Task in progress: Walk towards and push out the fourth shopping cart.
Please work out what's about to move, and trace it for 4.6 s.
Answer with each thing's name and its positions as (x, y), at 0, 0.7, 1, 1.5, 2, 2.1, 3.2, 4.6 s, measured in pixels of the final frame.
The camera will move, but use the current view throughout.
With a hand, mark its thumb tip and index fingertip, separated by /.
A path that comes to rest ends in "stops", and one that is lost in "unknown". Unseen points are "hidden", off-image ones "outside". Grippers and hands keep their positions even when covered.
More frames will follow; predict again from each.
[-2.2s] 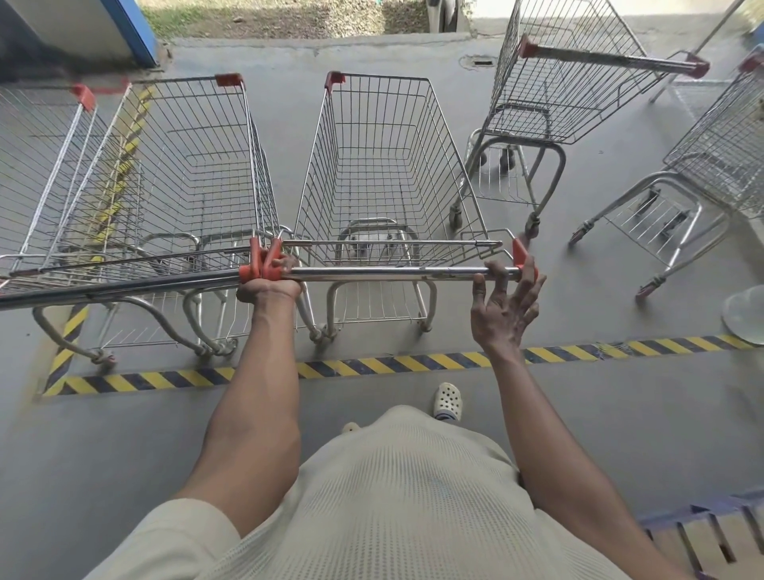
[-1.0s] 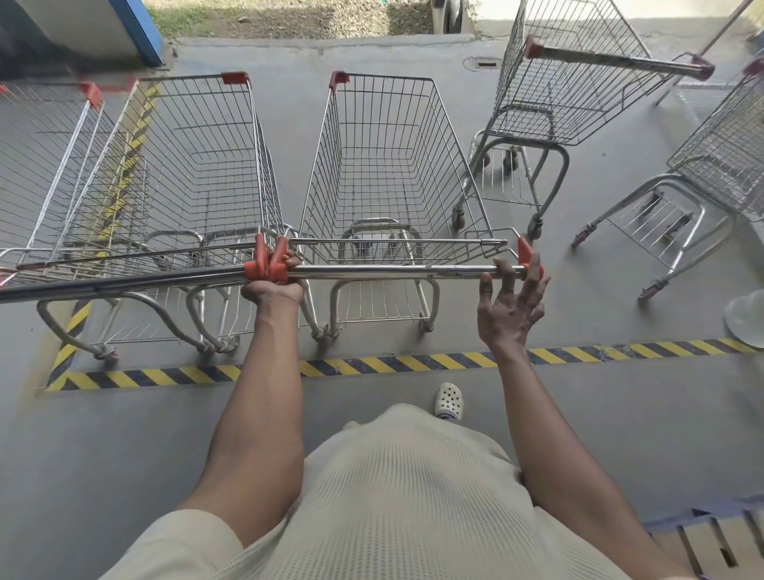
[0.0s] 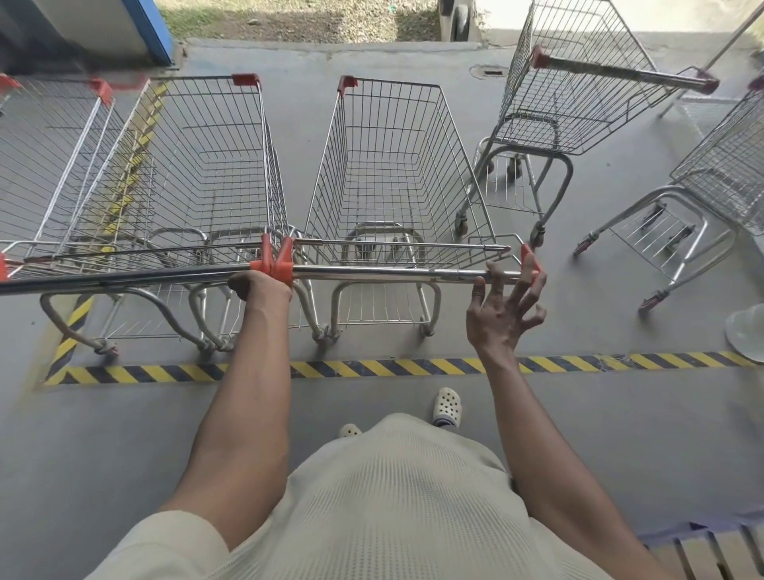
metal shopping cart with red corners: (388, 194) (375, 187) (362, 189) (341, 181) stops
left hand: (240, 282)/(263, 258) (249, 240)/(250, 248) (208, 246)/(210, 249) outside outside outside outside outside
right hand: (480, 282)/(486, 271) (287, 269)/(293, 253) (227, 265)/(232, 256) (34, 270)/(86, 283) (58, 257)/(95, 294) (55, 258)/(87, 296) (48, 260)/(74, 297) (49, 263)/(69, 299)

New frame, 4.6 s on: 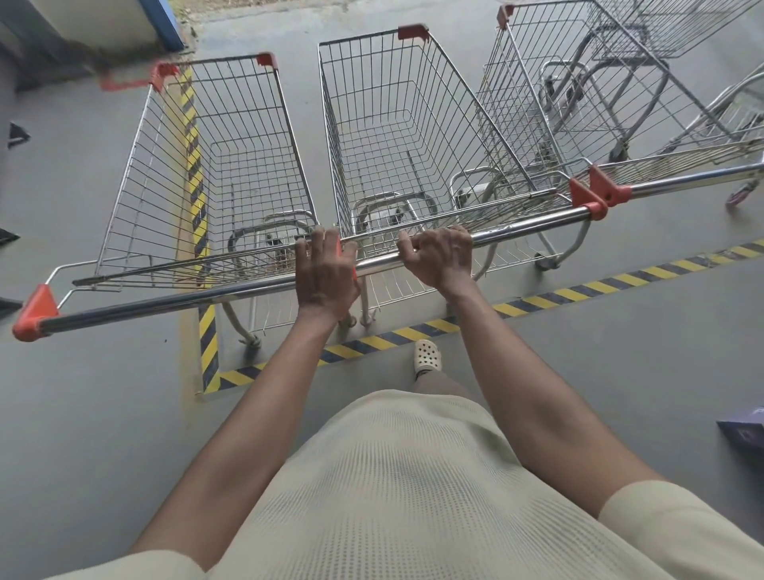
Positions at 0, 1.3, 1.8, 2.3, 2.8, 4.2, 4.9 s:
metal shopping cart with red corners: (597, 105) (597, 105) (597, 105) (633, 100) (631, 100) (592, 74) (592, 59)
left hand: (348, 266)/(343, 252) (372, 279)/(379, 249) (481, 252)/(479, 207) (688, 193)/(680, 154) (656, 164)/(656, 192) (641, 129)/(642, 157) (637, 105)/(642, 131)
right hand: (409, 231)/(428, 264) (401, 228)/(419, 257) (497, 191)/(502, 199) (683, 154)/(671, 161) (702, 155)/(726, 184) (664, 122)/(686, 143) (721, 78)/(710, 118)

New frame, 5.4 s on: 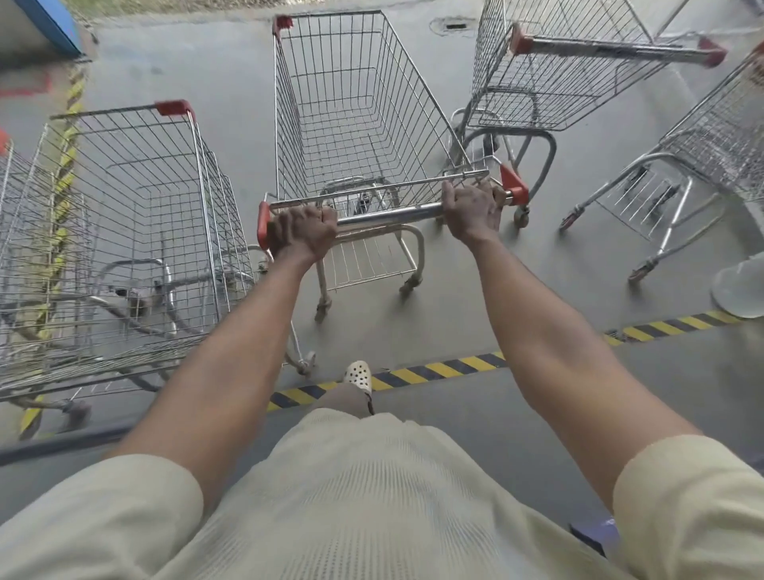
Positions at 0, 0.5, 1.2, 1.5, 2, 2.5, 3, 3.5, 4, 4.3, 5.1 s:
metal shopping cart with red corners: (356, 129) (379, 182) (369, 232) (361, 240) (351, 248) (352, 243) (349, 232) (348, 227) stops
left hand: (323, 205)/(318, 239) (336, 274)/(327, 311) (327, 344)/(313, 389) (312, 363)/(300, 404) (300, 381)/(288, 422) (301, 375)/(290, 414) (300, 369)/(290, 410) (296, 366)/(287, 407) (299, 370)/(293, 406) (280, 389)/(277, 384) (233, 376)/(226, 386)
right hand: (446, 185)/(450, 218) (479, 253)/(475, 284) (481, 321)/(474, 345) (473, 338)/(465, 358) (467, 352)/(456, 375) (464, 350)/(456, 367) (464, 339)/(456, 360) (460, 337)/(453, 359) (454, 339)/(452, 362) (413, 348)/(419, 371) (405, 355)/(403, 375)

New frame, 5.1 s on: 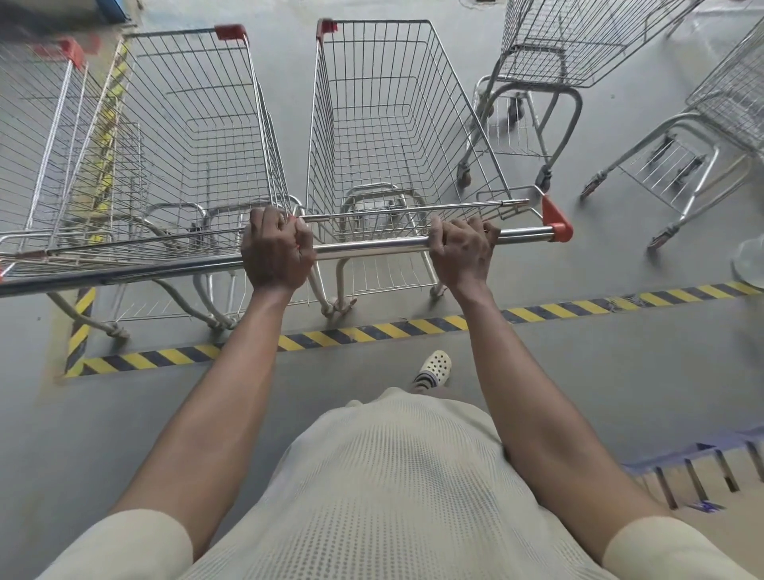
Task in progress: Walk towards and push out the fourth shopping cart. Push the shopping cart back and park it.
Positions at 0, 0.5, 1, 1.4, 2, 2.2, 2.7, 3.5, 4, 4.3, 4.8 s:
metal shopping cart with red corners: (389, 139) (342, 146) stops
metal shopping cart with red corners: (568, 31) (568, 31) (568, 31) (568, 31) (568, 31) (568, 31) (568, 31) outside outside outside outside
left hand: (293, 224)/(285, 238) (366, 233)/(340, 194) (432, 247)/(410, 201) (510, 236)/(487, 194) (622, 128)/(592, 100) (626, 75)/(595, 55) outside outside outside outside outside
right hand: (442, 221)/(437, 247) (452, 207)/(451, 210) (484, 228)/(480, 228) (560, 217)/(551, 209) (646, 151)/(632, 151) (666, 109)/(649, 112) outside/(660, 1) outside outside outside outside

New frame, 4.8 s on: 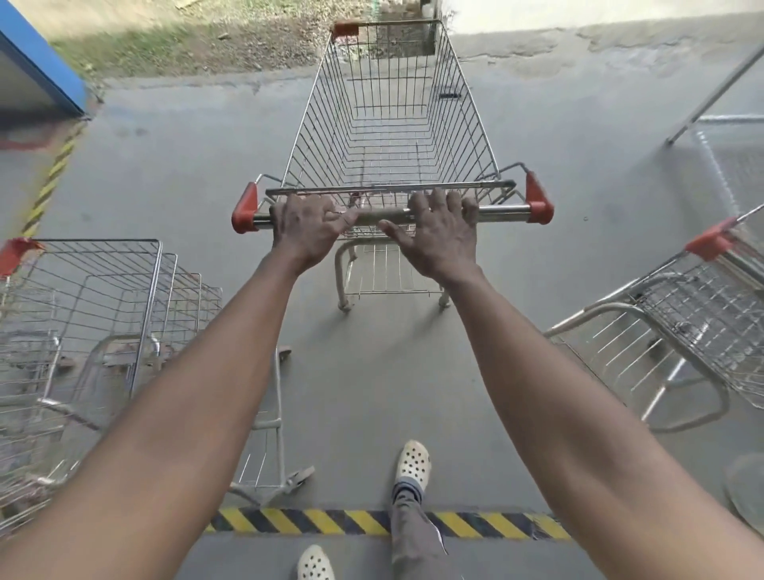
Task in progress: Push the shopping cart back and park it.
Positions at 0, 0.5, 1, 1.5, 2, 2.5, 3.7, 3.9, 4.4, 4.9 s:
metal shopping cart with red corners: (389, 134) (380, 182) (376, 239) (376, 296) (377, 340) (378, 369) (368, 391) (367, 392) (358, 392) (352, 387)
left hand: (356, 207)/(331, 228) (328, 328)/(310, 333) (297, 482)/(281, 454) outside outside outside outside outside outside outside
right hand: (384, 223)/(415, 209) (363, 341)/(402, 314) (338, 495)/(387, 455) outside outside outside outside outside outside outside

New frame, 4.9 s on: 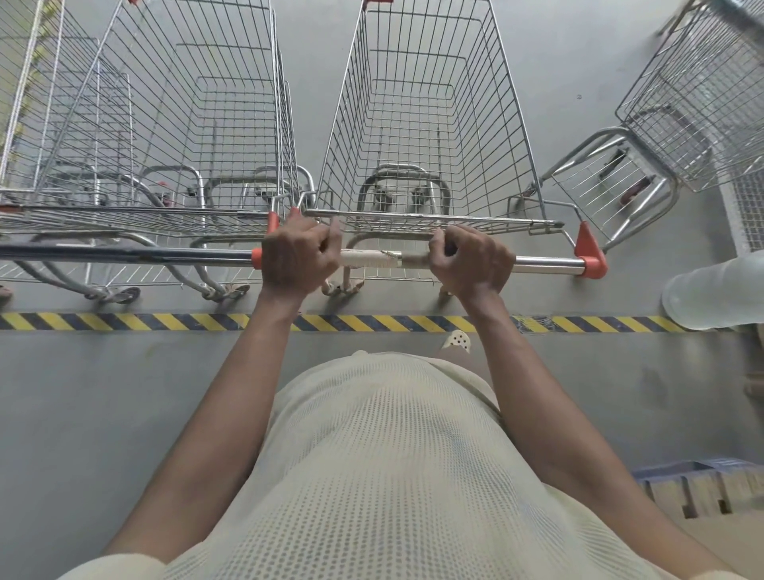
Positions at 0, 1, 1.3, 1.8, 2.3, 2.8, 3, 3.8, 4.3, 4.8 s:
metal shopping cart with red corners: (423, 126) (423, 128) (421, 127) (422, 127) (422, 127) (397, 129) stops
metal shopping cart with red corners: (702, 102) (702, 102) (702, 102) (702, 102) (702, 102) (702, 102) (702, 102) (702, 102) (702, 102) (734, 80)
left hand: (333, 219)/(325, 245) (377, 273)/(378, 301) (267, 275)/(281, 252) (243, 276)/(262, 247) (242, 268)/(268, 252) (466, 220)/(460, 230) (538, 245)/(529, 255) (740, 185)/(726, 192) outside outside/(730, 34)
right hand: (442, 233)/(456, 257) (498, 223)/(492, 246) (499, 225)/(492, 249) (497, 227)/(491, 257) (499, 230)/(493, 259) (542, 233)/(532, 247) (596, 255)/(588, 266) outside/(761, 242) outside outside

